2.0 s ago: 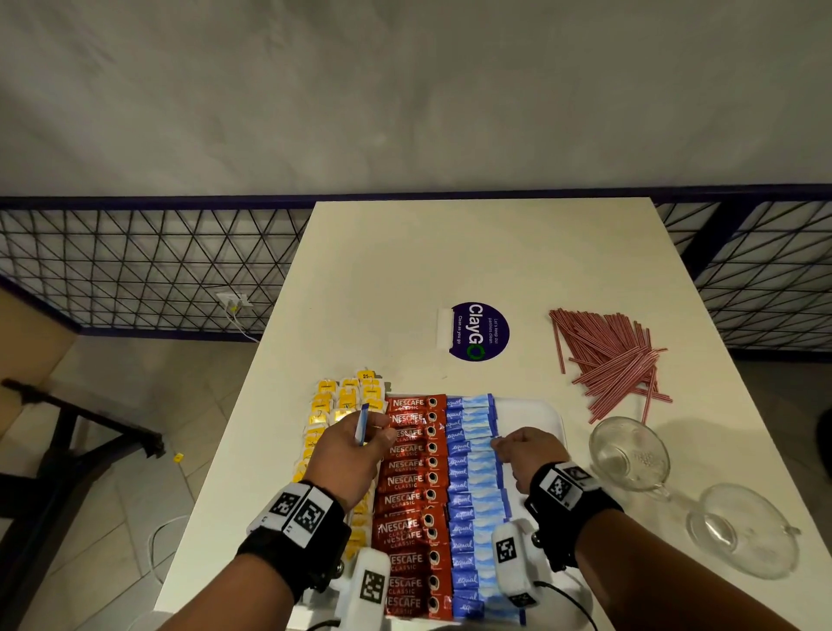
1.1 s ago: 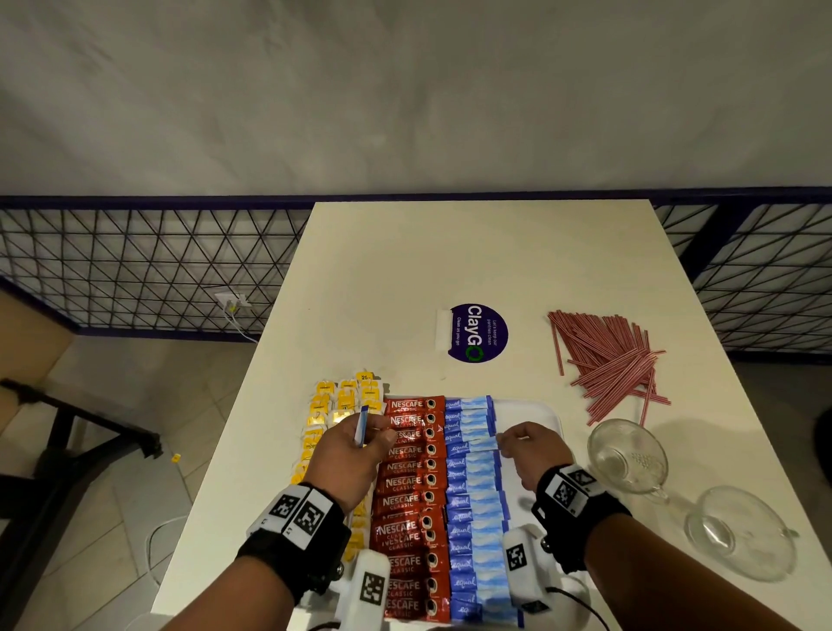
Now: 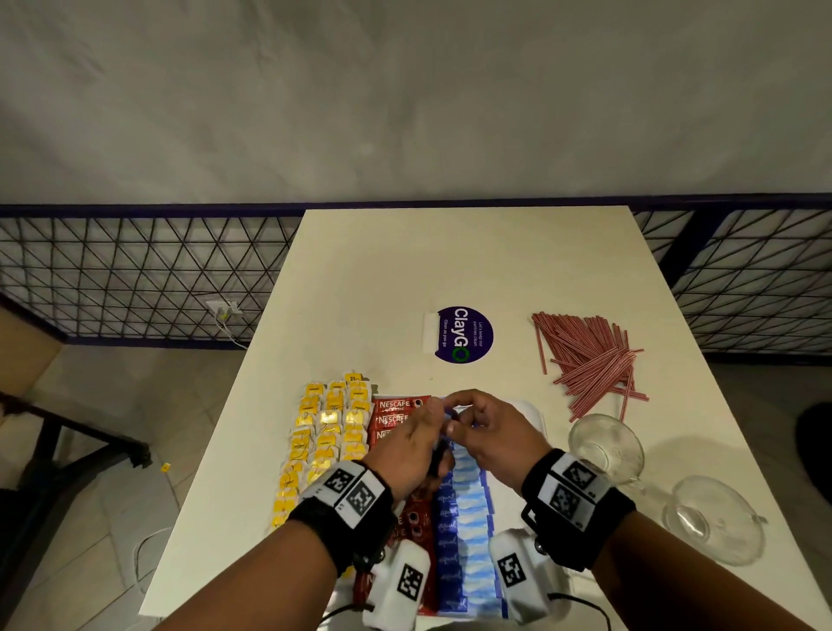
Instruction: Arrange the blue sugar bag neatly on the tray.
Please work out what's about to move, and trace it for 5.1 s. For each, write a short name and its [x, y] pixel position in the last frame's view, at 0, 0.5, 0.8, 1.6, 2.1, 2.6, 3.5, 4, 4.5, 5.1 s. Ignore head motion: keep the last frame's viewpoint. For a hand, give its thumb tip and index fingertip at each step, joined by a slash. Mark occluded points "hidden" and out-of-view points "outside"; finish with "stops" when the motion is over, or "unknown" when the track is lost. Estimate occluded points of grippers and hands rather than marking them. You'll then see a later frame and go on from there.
blue sugar sachet: [446, 429] [454, 424] [463, 435] [459, 455] [459, 455] [458, 454] [458, 445] hidden hidden hidden
blue sugar sachet: hidden hidden hidden hidden hidden hidden hidden [364, 493] [434, 436] [464, 439]
left hand: [440, 393]/[469, 425] [425, 428]/[430, 446] [399, 412]/[402, 434] [375, 428]/[379, 445] [380, 430]/[384, 446] [377, 431]/[379, 448] [373, 427]/[376, 449] [354, 385]/[388, 418] [424, 393]/[429, 402] [431, 440]/[437, 441]
right hand: [442, 420]/[443, 414] [477, 403]/[481, 423] [497, 434]/[492, 438] [486, 455]/[493, 465] [481, 445]/[491, 460] [475, 445]/[487, 462] [480, 438]/[487, 451] [447, 422]/[458, 432] [450, 439]/[451, 465] [493, 432]/[492, 439]

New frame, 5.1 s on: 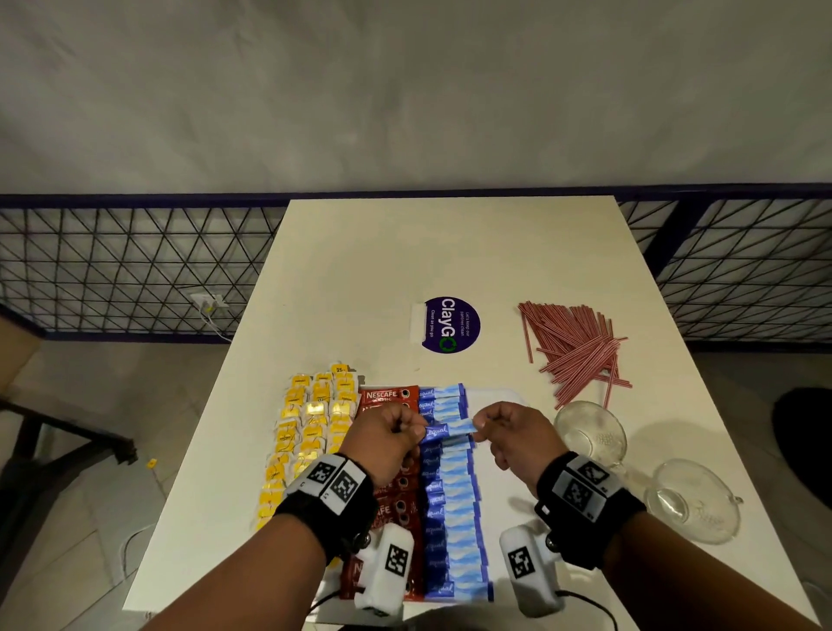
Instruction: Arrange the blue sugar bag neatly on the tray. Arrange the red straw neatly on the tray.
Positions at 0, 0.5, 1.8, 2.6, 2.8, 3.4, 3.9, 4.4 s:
blue sugar sachet: [450, 428] [450, 450] hidden hidden hidden hidden hidden hidden
left hand: [417, 430]/[423, 431] [377, 429]/[381, 437] [489, 367]/[482, 364] unknown
right hand: [479, 421]/[477, 427] [486, 449]/[481, 450] [606, 360]/[619, 366] unknown

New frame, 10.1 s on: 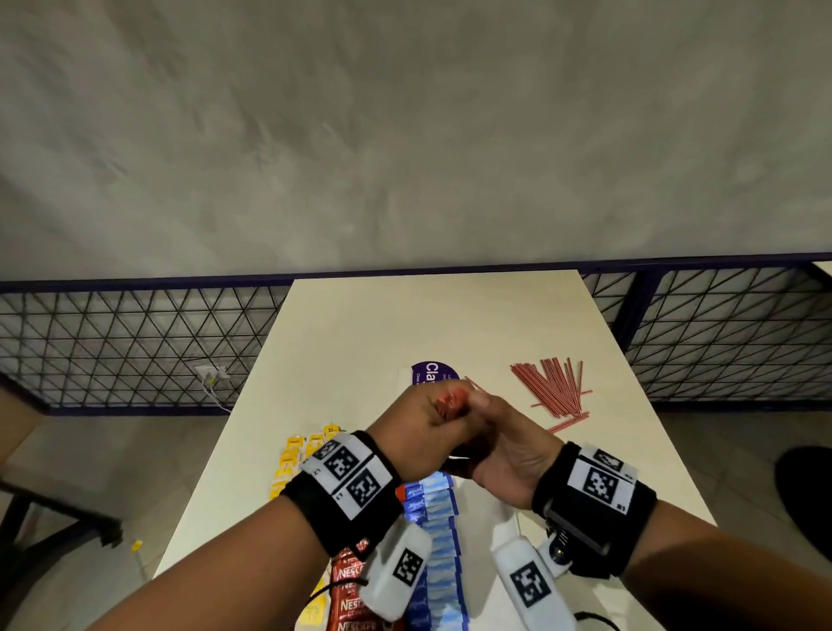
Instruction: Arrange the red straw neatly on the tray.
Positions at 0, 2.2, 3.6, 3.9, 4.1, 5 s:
bunch of red straws: [452, 411] hidden hidden hidden [483, 494] [483, 494]

